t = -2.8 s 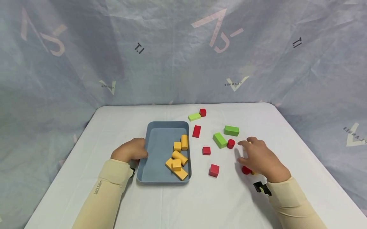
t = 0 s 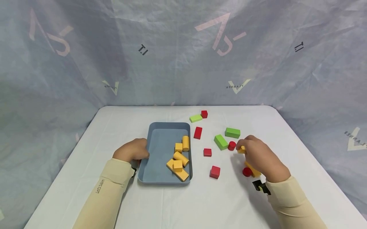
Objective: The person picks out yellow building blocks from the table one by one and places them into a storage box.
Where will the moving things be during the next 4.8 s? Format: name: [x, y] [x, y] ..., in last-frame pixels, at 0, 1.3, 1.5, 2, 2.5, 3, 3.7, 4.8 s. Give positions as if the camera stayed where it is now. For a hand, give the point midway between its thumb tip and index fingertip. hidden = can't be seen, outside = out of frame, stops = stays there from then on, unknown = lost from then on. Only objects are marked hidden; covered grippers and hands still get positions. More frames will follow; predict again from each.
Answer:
small yellow block: [242, 150] [219, 148] [217, 148] [211, 148] [204, 148] [198, 148] [191, 149] [180, 153]
right hand: [243, 152] [218, 152] [215, 152] [210, 152] [204, 152] [197, 151] [189, 153] [181, 155]

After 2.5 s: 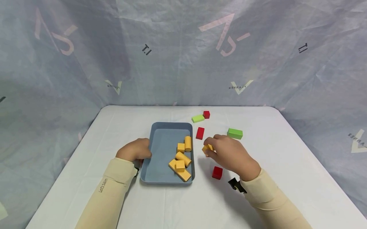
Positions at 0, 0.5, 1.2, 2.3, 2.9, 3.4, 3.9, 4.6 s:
small yellow block: [207, 148] [201, 148] [193, 149] [182, 153] [180, 153] [180, 154] [174, 158] [174, 158]
right hand: [207, 153] [200, 152] [192, 154] [184, 155] [181, 155] stops

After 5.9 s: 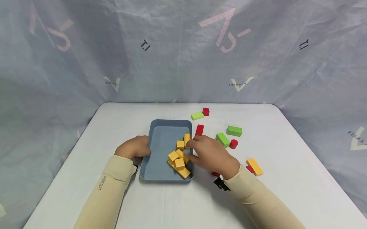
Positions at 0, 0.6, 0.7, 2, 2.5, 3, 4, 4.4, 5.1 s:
right hand: [188, 154] [198, 154] [199, 154] [225, 152] [234, 156] [242, 159] [246, 163] [249, 164] [250, 166]

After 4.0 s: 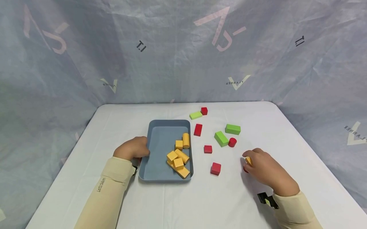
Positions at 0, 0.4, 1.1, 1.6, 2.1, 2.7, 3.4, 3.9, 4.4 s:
long flat yellow block: [249, 161] [250, 161] [251, 162] [252, 158] [247, 153] [236, 150] [218, 150] [210, 147] [202, 146]
right hand: [245, 160] [248, 162] [249, 164] [250, 158] [245, 155] [233, 154] [218, 152] [209, 149] [202, 149]

